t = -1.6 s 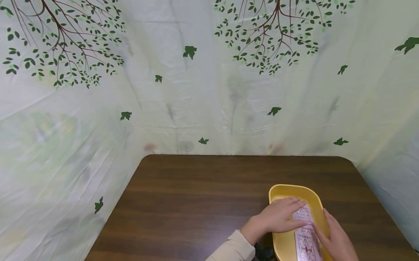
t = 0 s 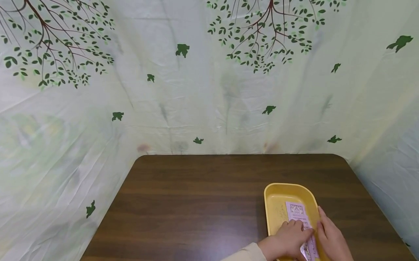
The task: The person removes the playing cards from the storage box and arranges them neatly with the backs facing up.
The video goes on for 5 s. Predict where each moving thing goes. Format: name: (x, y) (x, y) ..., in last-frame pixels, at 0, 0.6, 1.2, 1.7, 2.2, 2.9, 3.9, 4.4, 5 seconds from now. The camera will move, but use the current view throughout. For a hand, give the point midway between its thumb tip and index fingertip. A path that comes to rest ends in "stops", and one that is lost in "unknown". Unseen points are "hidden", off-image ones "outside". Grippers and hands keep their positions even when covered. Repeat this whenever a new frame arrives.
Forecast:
pink-backed playing card: (303, 247) (304, 247) (303, 247) (303, 248) (303, 246) (305, 241) (250, 203) stops
left hand: (303, 248) (304, 249) (302, 251) (304, 251) (305, 254) (305, 248) (248, 202) (250, 205) (250, 206)

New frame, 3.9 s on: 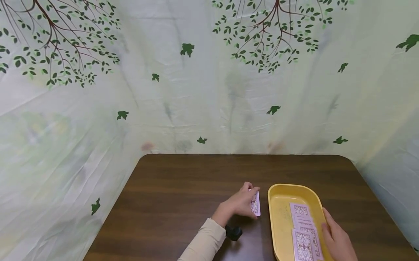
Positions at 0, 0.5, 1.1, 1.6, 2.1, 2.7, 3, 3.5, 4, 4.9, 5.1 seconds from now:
left hand: (252, 203) (254, 206) (254, 206) (254, 205) (253, 203) (251, 200) (252, 199) (270, 200) (307, 235) (306, 248) (306, 247)

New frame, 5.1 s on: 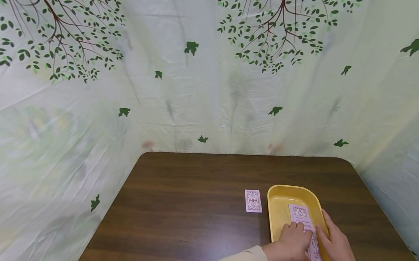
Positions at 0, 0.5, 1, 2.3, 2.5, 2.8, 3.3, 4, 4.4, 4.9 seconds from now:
pink-backed playing card: (302, 247) (303, 247) (304, 247) (304, 246) (304, 246) (304, 245) (304, 245) (304, 241) (304, 240) (305, 237)

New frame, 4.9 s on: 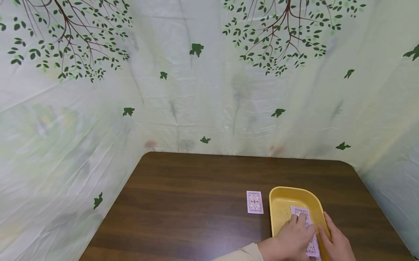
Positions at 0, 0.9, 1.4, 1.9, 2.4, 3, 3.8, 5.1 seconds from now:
pink-backed playing card: (307, 239) (257, 202) (235, 201) stops
left hand: (306, 244) (255, 206) (234, 203) (229, 204) (230, 207) (232, 207) (232, 206) (253, 201)

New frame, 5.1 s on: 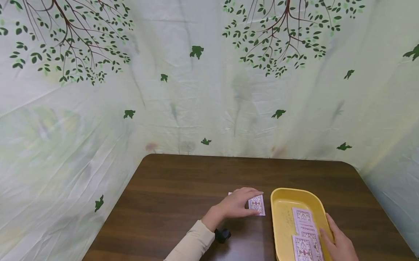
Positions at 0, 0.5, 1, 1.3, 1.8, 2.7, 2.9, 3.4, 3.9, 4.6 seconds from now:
left hand: (255, 202) (300, 224) (319, 242) (310, 245) (310, 250) (309, 255) (311, 256) (311, 256) (312, 256) (312, 251)

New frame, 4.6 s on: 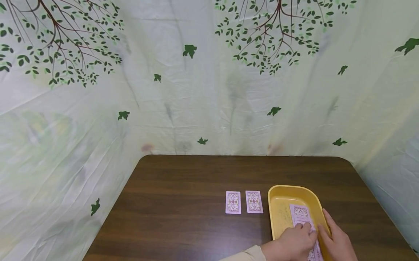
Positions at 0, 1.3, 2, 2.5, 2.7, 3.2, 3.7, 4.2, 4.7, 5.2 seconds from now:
pink-backed playing card: (305, 241) (260, 207) (218, 201) (215, 202) stops
left hand: (309, 247) (260, 207) (217, 201) (213, 203) (213, 203) (213, 203) (213, 202) (248, 203) (287, 221) (305, 235)

